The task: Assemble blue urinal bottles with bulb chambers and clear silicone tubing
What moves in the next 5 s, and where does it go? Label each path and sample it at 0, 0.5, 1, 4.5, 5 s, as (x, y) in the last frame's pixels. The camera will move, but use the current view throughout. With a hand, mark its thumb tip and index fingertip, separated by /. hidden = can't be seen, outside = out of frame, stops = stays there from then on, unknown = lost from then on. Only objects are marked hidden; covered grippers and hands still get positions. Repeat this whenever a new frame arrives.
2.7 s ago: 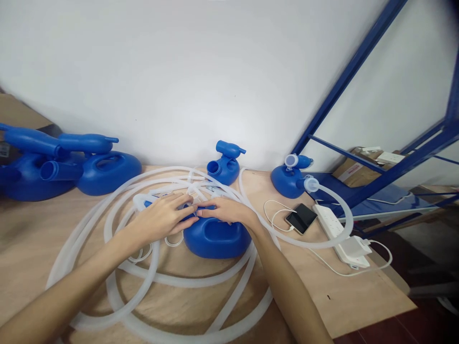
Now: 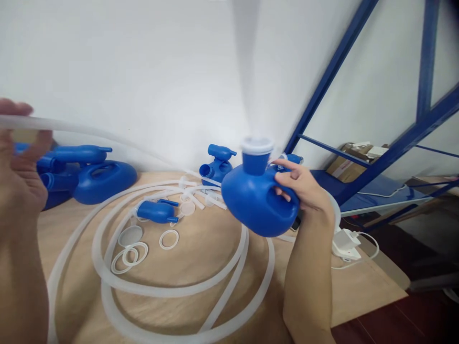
blue urinal bottle: (258, 199) (242, 190) (227, 207) (211, 227) (211, 227)
blue bulb chamber with handle: (156, 211) (156, 211) (156, 211) (220, 168) (225, 167)
right hand: (270, 173)/(263, 163) (254, 163)/(248, 159) (224, 193)/(220, 176) (215, 164)/(237, 139) (221, 159)/(240, 146)

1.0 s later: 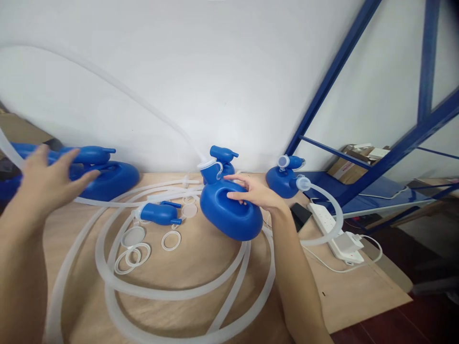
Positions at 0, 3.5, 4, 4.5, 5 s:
blue urinal bottle: (230, 208) (216, 229) stops
blue bulb chamber with handle: (158, 213) (224, 170) (229, 169) (255, 161) (215, 171)
long clear silicone tube: hidden hidden hidden (127, 185) (77, 263)
right hand: (227, 195)/(222, 178) (219, 166)/(240, 141) (225, 161)/(243, 148) (270, 152)/(274, 149) (205, 167)/(236, 152)

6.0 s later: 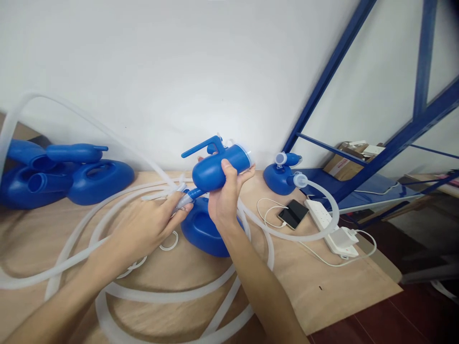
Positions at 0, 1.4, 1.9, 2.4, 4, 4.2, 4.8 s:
blue bulb chamber with handle: hidden (223, 175) (231, 180) (231, 183) (220, 178) (219, 177) (225, 178)
long clear silicone tube: (50, 272) (33, 324) (54, 298) (58, 291) (63, 285) (62, 278) (62, 292)
left hand: (187, 205)/(177, 210) (193, 196)/(203, 210) (192, 208)/(185, 216) (197, 210)/(195, 202) (189, 202)/(197, 187) (189, 198)/(197, 193) (207, 193)/(201, 210)

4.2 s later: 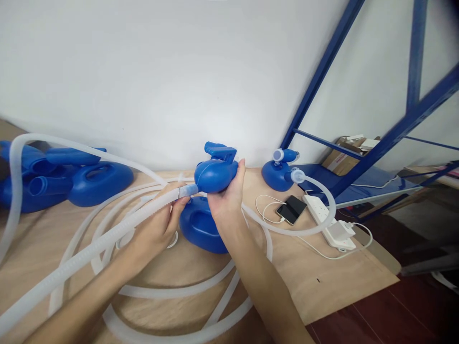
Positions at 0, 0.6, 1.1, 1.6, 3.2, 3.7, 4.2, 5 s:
blue bulb chamber with handle: (216, 175) (220, 175) (216, 169) (218, 169) (247, 159) (275, 157) (262, 155) (226, 178)
long clear silicone tube: (65, 272) (65, 285) (69, 291) (75, 290) (46, 261) (76, 252) (56, 255) (67, 206)
left hand: (186, 195)/(194, 191) (203, 190)/(198, 207) (198, 187)/(192, 202) (196, 189)/(194, 204) unknown
right hand: (244, 157)/(223, 157) (256, 162)/(245, 154) (249, 159)/(244, 151) (254, 158)/(249, 144) (272, 145)/(260, 143) (301, 151)/(289, 151) (282, 139)/(283, 133) (227, 199)/(249, 156)

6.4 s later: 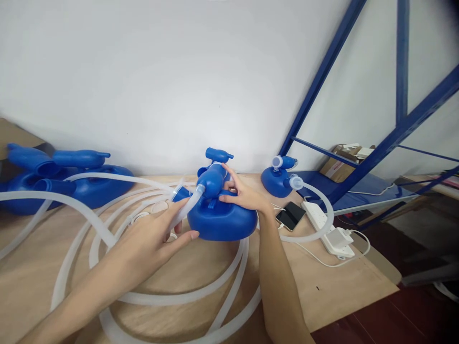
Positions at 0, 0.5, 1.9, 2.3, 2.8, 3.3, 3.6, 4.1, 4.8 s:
blue urinal bottle: (222, 218) (259, 153) (259, 177) (256, 183) (256, 192) stops
blue bulb chamber with handle: (213, 181) (314, 136) (285, 165) (273, 168) (267, 170) stops
long clear silicone tube: (65, 200) (187, 54) (139, 104) (176, 129) (171, 125) (157, 121) stops
blue urinal bottle with clipped-on bulb chamber: (216, 161) (216, 161) (216, 161) (216, 161) (216, 161) (216, 161) (216, 161) (212, 173) (201, 173)
left hand: (196, 229)/(194, 202) (167, 212)/(178, 187) (128, 178)/(131, 165) (153, 178)/(147, 167) (160, 222)/(164, 208) (154, 224)/(159, 221) (165, 252)/(172, 235) (154, 249)/(176, 233) (169, 238)/(168, 232)
right hand: (219, 199)/(223, 163) (295, 152)/(319, 143) (274, 169)/(301, 171) (262, 175)/(288, 171) (259, 182)/(283, 171) (218, 196)/(218, 185) (209, 203)/(210, 192) (202, 186)/(208, 168) (207, 152)/(216, 146)

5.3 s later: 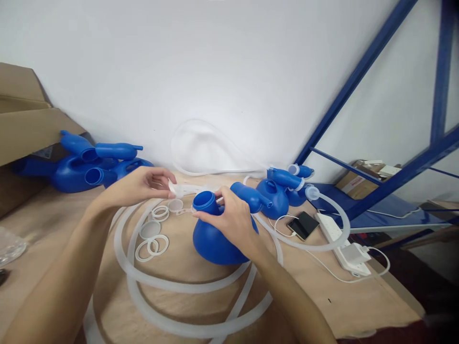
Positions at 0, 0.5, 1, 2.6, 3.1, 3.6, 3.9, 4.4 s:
blue urinal bottle with clipped-on bulb chamber: (221, 236) (228, 230) (232, 229) (233, 226) (232, 225) (230, 224) (229, 223) (229, 220)
white plastic ring with tab: (178, 189) (191, 203) (189, 206) hidden (190, 213) (187, 214) (187, 218) (189, 225)
white plastic ring: (158, 245) (158, 245) (158, 245) (158, 245) (158, 245) (165, 240) (168, 215) hidden
left hand: (176, 194)/(175, 187) (192, 216)/(186, 217) (193, 219)/(192, 207) (204, 236)/(217, 203) (161, 231)/(164, 227) (161, 245)/(166, 245) (173, 227)/(167, 230) (202, 192)/(198, 202)
right hand: (193, 212)/(212, 200) (185, 215)/(200, 203) (185, 217)/(198, 199) (189, 221)/(200, 209) (179, 228)/(195, 203) (178, 226)/(186, 203) (184, 218)/(188, 204) (190, 213)/(194, 202)

